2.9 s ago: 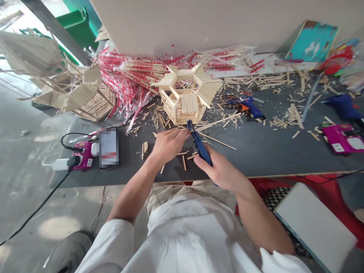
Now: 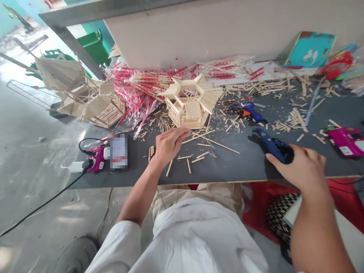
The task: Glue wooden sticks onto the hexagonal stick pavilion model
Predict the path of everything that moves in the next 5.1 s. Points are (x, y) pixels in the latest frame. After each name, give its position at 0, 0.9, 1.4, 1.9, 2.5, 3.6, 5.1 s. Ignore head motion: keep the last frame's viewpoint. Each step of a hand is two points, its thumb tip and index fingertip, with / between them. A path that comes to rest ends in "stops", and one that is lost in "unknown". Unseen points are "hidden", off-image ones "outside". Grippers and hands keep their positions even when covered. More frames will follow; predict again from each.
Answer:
blue hot glue gun with orange trigger: (249, 111) (249, 111) (245, 107) (250, 108) (261, 63) (200, 87) (202, 82)
left hand: (186, 134)/(190, 132) (187, 136)/(191, 132) (186, 136)/(190, 134) (184, 134)/(186, 132) (187, 134)/(188, 128) (187, 135)/(184, 120) (186, 133)/(183, 127)

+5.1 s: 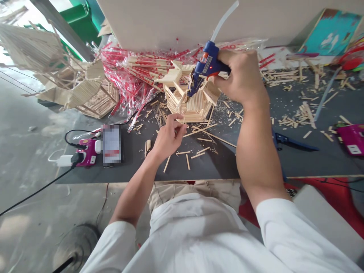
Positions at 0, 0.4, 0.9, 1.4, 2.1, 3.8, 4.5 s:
blue hot glue gun with orange trigger: (208, 64) (209, 63) (212, 59) (214, 57) (215, 55) hidden (257, 100)
left hand: (185, 127)/(182, 120) (186, 127)/(183, 122) (186, 129)/(184, 126) (188, 131)/(188, 129) (190, 132)/(189, 132) (194, 133)/(192, 133) (188, 124)/(186, 127)
right hand: (213, 77)/(205, 69) (215, 78)/(206, 64) (218, 75)/(207, 61) (217, 74)/(209, 56) (215, 73)/(211, 53) unknown

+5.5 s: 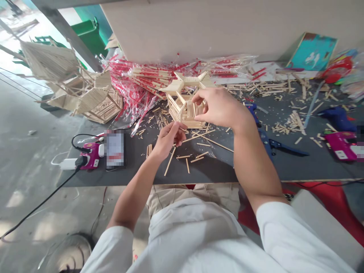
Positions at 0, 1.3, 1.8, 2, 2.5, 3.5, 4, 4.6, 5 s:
left hand: (179, 121)/(186, 129) (191, 130)/(192, 132) (189, 128)/(189, 129) (188, 128)/(189, 129) (186, 124)/(175, 117) (190, 118)/(185, 107) stops
right hand: (196, 117)/(192, 105) (192, 114)/(187, 104) (192, 116)/(187, 104) (192, 117)/(188, 102) (191, 104)/(189, 99) (187, 103)/(189, 99) (188, 101)/(188, 100) (187, 103)/(188, 101) (185, 102)/(187, 101)

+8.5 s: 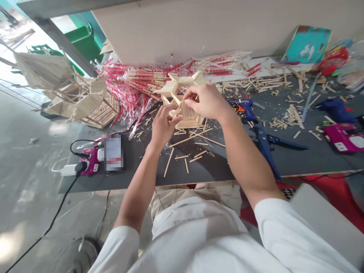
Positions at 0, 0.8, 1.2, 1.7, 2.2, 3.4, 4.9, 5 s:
blue hot glue gun with orange trigger: (246, 107) (246, 107) (246, 107) (246, 107) (246, 107) (246, 104) (248, 64) (242, 49)
left hand: (182, 116)/(178, 109) (181, 120)/(174, 111) (184, 123)/(180, 120) (181, 122)/(182, 116) (184, 121)/(181, 115) (198, 143)/(196, 146) (200, 138)/(203, 138) (198, 136)/(201, 136)
right hand: (186, 101)/(184, 100) (204, 117)/(202, 104) (205, 117)/(203, 104) (205, 116)/(202, 104) (203, 116)/(203, 104) (243, 109)/(250, 100) (228, 76)/(235, 67) (223, 70)/(235, 62)

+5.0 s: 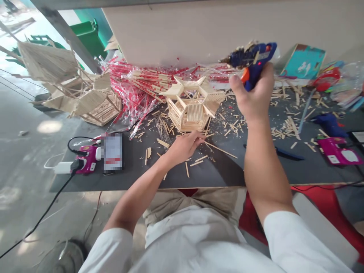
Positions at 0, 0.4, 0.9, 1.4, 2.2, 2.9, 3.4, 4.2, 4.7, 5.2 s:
blue hot glue gun with orange trigger: (254, 60) (222, 70) (250, 100) (237, 122) (242, 123) stops
long wooden stick: (210, 137) (210, 137) (210, 137) (210, 137) (210, 137) (202, 140) (197, 143) (194, 143) (205, 143) (216, 158)
long wooden stick: (220, 149) (220, 149) (220, 149) (220, 149) (224, 158) (223, 161) (233, 131) (201, 132) hidden hidden
left hand: (202, 140)/(205, 140) (204, 139)/(204, 132) (199, 143)/(198, 143) (192, 143)/(190, 141) (186, 137)/(187, 136) (196, 146)/(201, 147) (181, 128)/(187, 128) (186, 129)/(183, 131) (199, 143)/(192, 140) (206, 156)/(204, 144)
right hand: (232, 78)/(244, 71) (217, 88)/(224, 77) (241, 112)/(250, 110) (226, 126)/(232, 123) (214, 155)/(218, 155) (209, 153)/(211, 155) (212, 142)/(212, 144) (206, 143)/(208, 144) (211, 147)/(206, 145) (212, 164)/(215, 165)

